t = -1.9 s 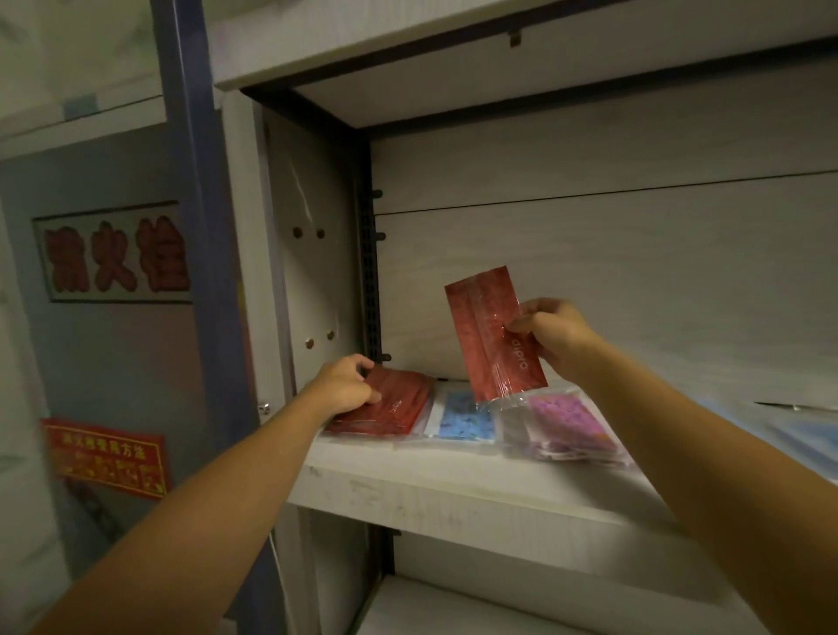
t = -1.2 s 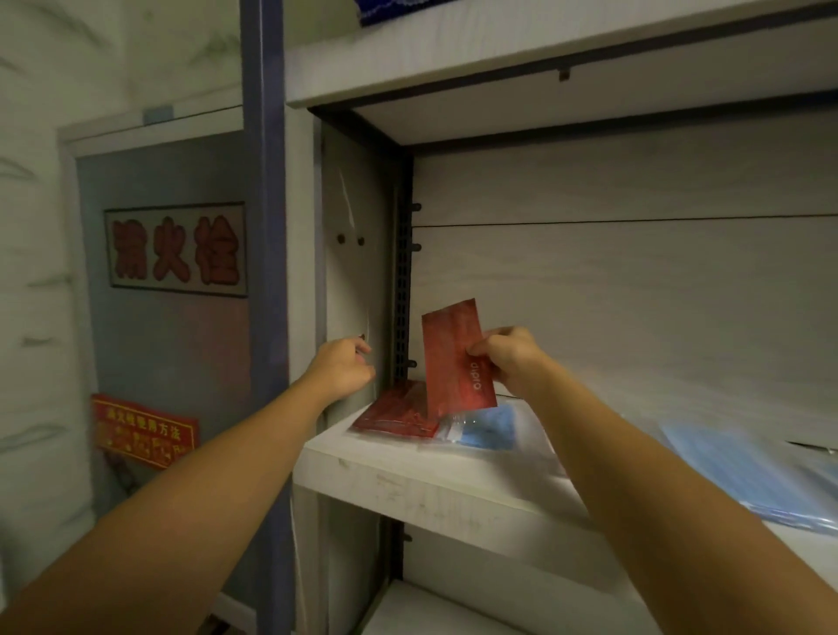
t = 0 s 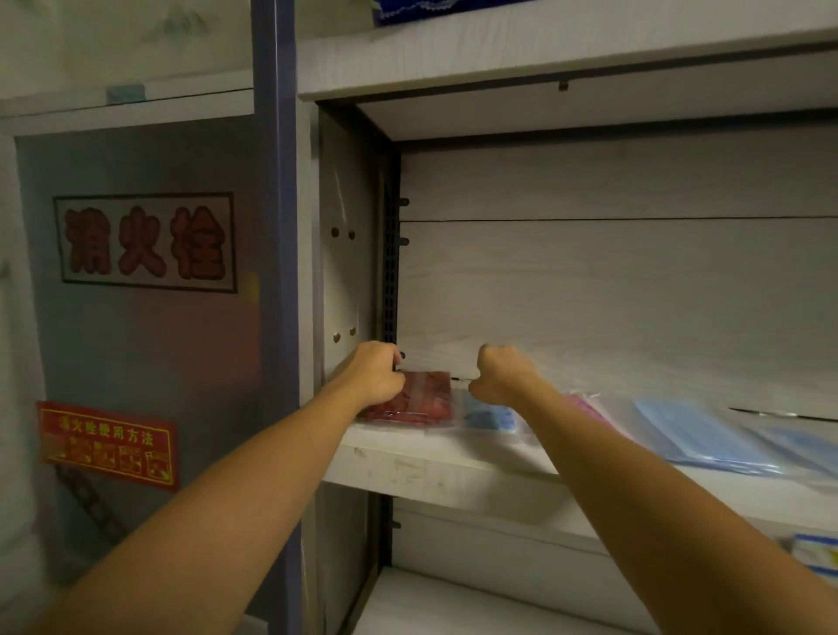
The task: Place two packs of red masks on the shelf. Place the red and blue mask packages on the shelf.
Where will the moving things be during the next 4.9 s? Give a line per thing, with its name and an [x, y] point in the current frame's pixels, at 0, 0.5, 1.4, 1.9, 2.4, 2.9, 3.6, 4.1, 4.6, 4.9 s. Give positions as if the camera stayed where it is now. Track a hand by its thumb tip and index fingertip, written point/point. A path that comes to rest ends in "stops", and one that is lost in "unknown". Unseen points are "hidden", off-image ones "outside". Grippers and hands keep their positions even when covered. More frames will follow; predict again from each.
left hand: [397, 376]/[400, 360] [488, 382]/[490, 365] outside/[836, 434] outside outside outside outside outside outside outside
right hand: [478, 383]/[489, 375] [577, 414]/[584, 395] outside outside outside outside unknown

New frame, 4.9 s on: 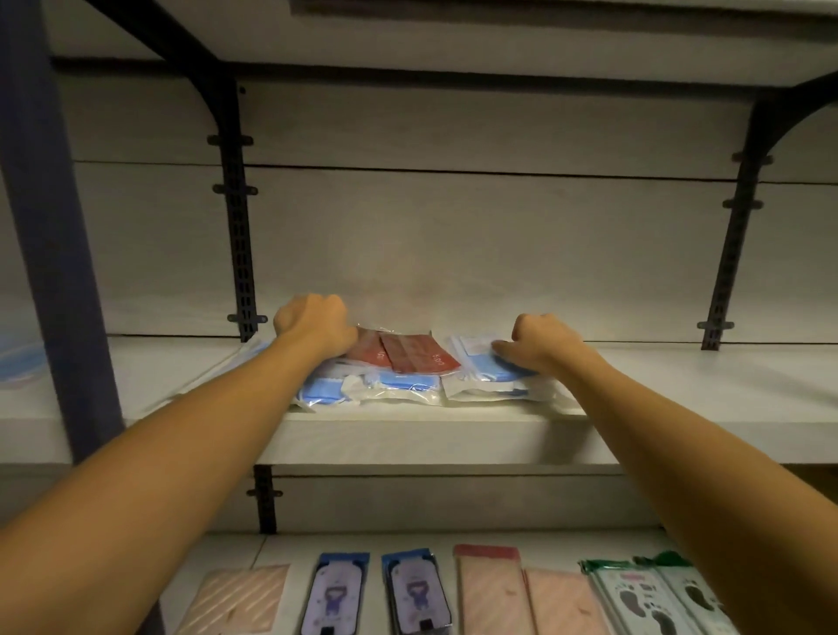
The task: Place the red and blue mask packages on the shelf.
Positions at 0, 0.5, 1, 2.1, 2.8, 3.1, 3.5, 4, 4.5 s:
red mask packet: [367, 348] [343, 345] [334, 330] [291, 262] outside outside outside outside outside
white-edged pack of blue masks: [487, 360] [484, 357] [505, 351] [493, 262] [124, 288] outside outside outside outside
left hand: [350, 329]/[335, 332] [333, 347]/[318, 339] [316, 313]/[312, 307] [264, 280]/[267, 251] outside outside outside outside outside
right hand: [494, 343]/[520, 352] [488, 350]/[502, 354] [505, 323]/[522, 323] [476, 271]/[481, 254] [147, 303]/[175, 282] outside outside outside outside

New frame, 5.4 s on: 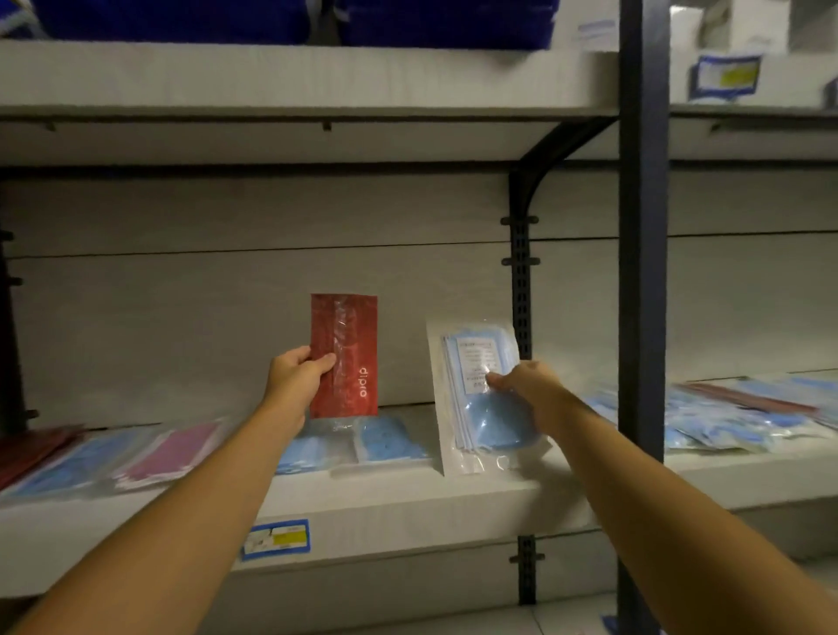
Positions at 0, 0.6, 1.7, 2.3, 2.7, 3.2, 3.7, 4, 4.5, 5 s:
red mask packet: [344, 357] [346, 376] [341, 383] [204, 380] [34, 406] outside outside outside [15, 459] [25, 455]
white-edged pack of blue masks: [484, 395] [494, 413] [492, 431] stops
left hand: [332, 359]/[335, 354] [332, 377]/[335, 369] [329, 386]/[330, 377] [194, 386]/[196, 374] [2, 407]/outside outside outside outside outside [6, 445]/outside
right hand: [481, 379]/[492, 385] [495, 402]/[519, 396] [479, 390]/[495, 373] [398, 383]/[398, 369] [236, 397]/[239, 374] [118, 421]/[125, 396] [131, 404]/[133, 381] [149, 389]/[149, 370] [144, 406]/[149, 385] [165, 435]/[186, 414]

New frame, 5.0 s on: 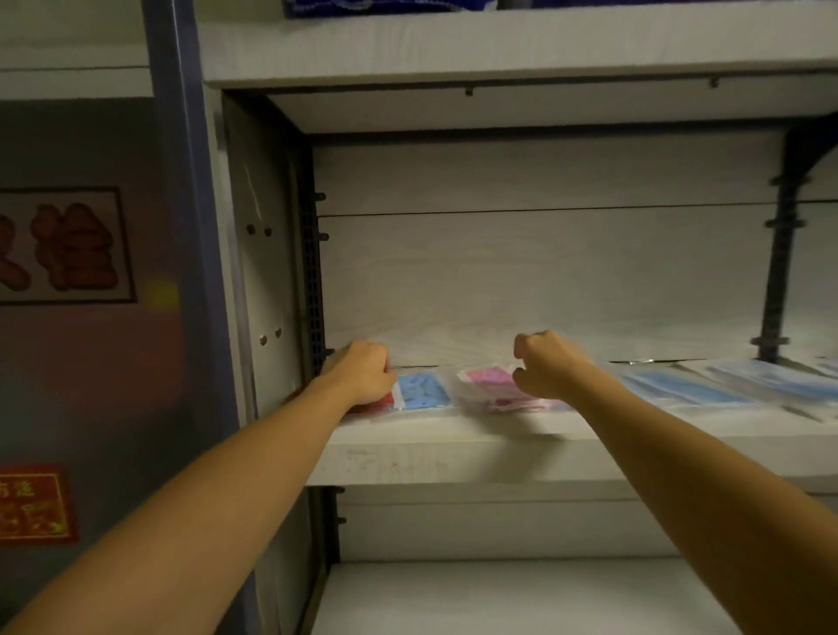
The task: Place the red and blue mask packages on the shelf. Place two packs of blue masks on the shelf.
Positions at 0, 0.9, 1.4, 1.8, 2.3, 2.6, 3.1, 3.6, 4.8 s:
left hand: [389, 370]/[382, 379] [617, 389]/[612, 385] [805, 401]/[787, 398] outside outside outside outside outside outside
right hand: [521, 370]/[521, 354] [780, 418]/[782, 397] outside outside outside outside outside outside outside

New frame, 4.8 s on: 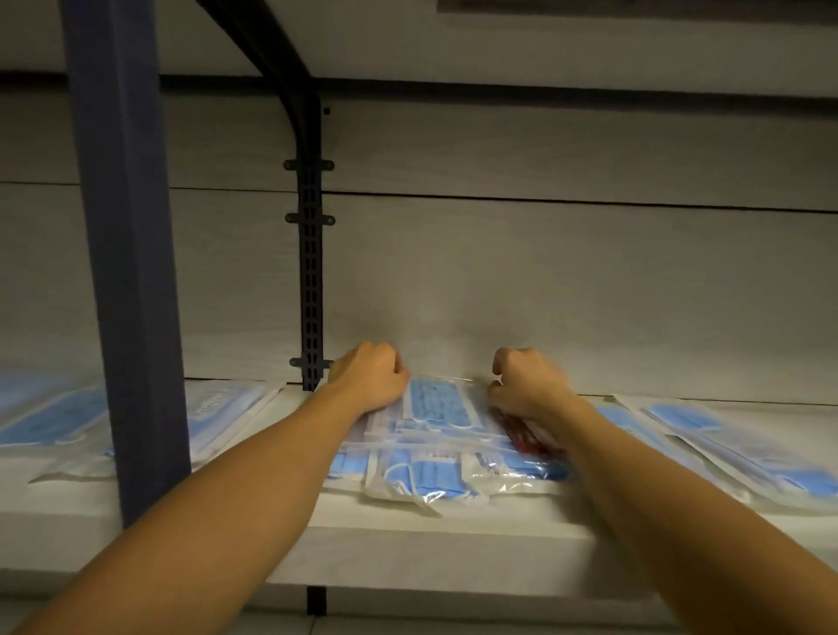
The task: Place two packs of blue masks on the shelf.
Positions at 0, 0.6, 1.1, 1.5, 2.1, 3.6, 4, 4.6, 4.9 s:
patterned blue mask in clear wrapper: [437, 403] [417, 394] [378, 353] [379, 354] [383, 350] [392, 346] [372, 336] [263, 289] outside
patterned blue mask in clear wrapper: hidden [465, 413] [453, 410] [460, 396] [468, 367] [470, 350] [449, 338] [379, 309] [273, 337]
left hand: [403, 368]/[396, 376] [407, 384]/[389, 380] [352, 335]/[348, 326] [357, 337]/[350, 320] [362, 332]/[353, 310] [376, 342]/[370, 312] [348, 318]/[352, 316] [212, 273]/[212, 262] outside
right hand: [494, 384]/[499, 370] [484, 377]/[494, 367] [452, 400]/[481, 411] [460, 396]/[473, 372] [473, 361]/[484, 326] [495, 351]/[498, 337] [478, 346]/[477, 333] [407, 307]/[391, 294] [306, 324]/[296, 294]

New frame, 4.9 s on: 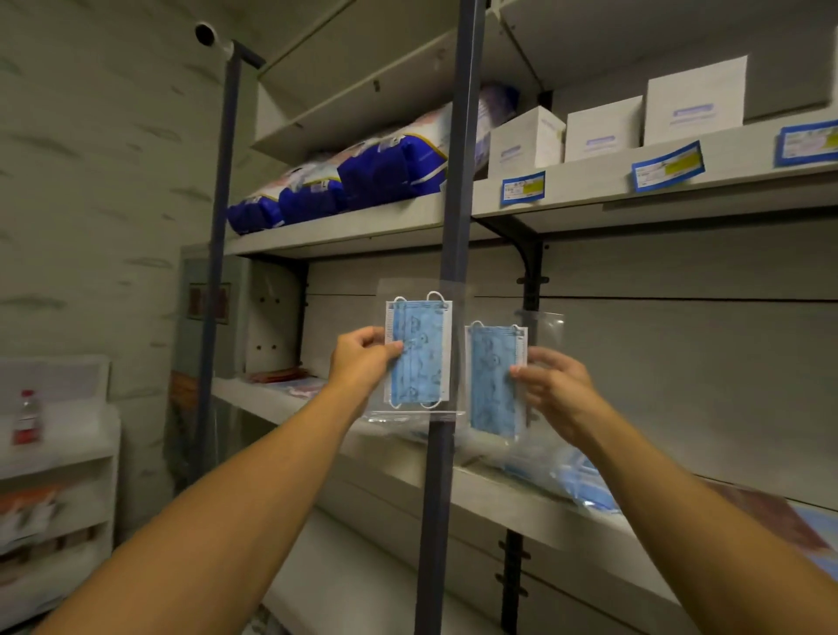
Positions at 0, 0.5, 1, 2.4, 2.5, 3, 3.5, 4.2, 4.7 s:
patterned blue mask in clear wrapper: [418, 352] [299, 360] [226, 377] [296, 340] [298, 337] [306, 334] [317, 332] [349, 340] [356, 335]
patterned blue mask in clear wrapper: [496, 380] [383, 390] [321, 392] [344, 346] [346, 343] [348, 344] [369, 342] [397, 401] [401, 416]
left hand: [400, 344]/[401, 338] [282, 350]/[282, 345] [210, 368]/[212, 363] [286, 337]/[287, 332] [289, 333]/[291, 329] [298, 332]/[299, 329] [311, 331]/[308, 327] [343, 339]/[341, 334] [351, 333]/[348, 327]
right hand: [511, 373]/[509, 360] [387, 371]/[394, 359] [336, 384]/[345, 375] [351, 341]/[360, 336] [353, 338]/[361, 334] [354, 341]/[361, 336] [372, 337]/[385, 333] [399, 394]/[411, 394] [397, 409]/[428, 408]

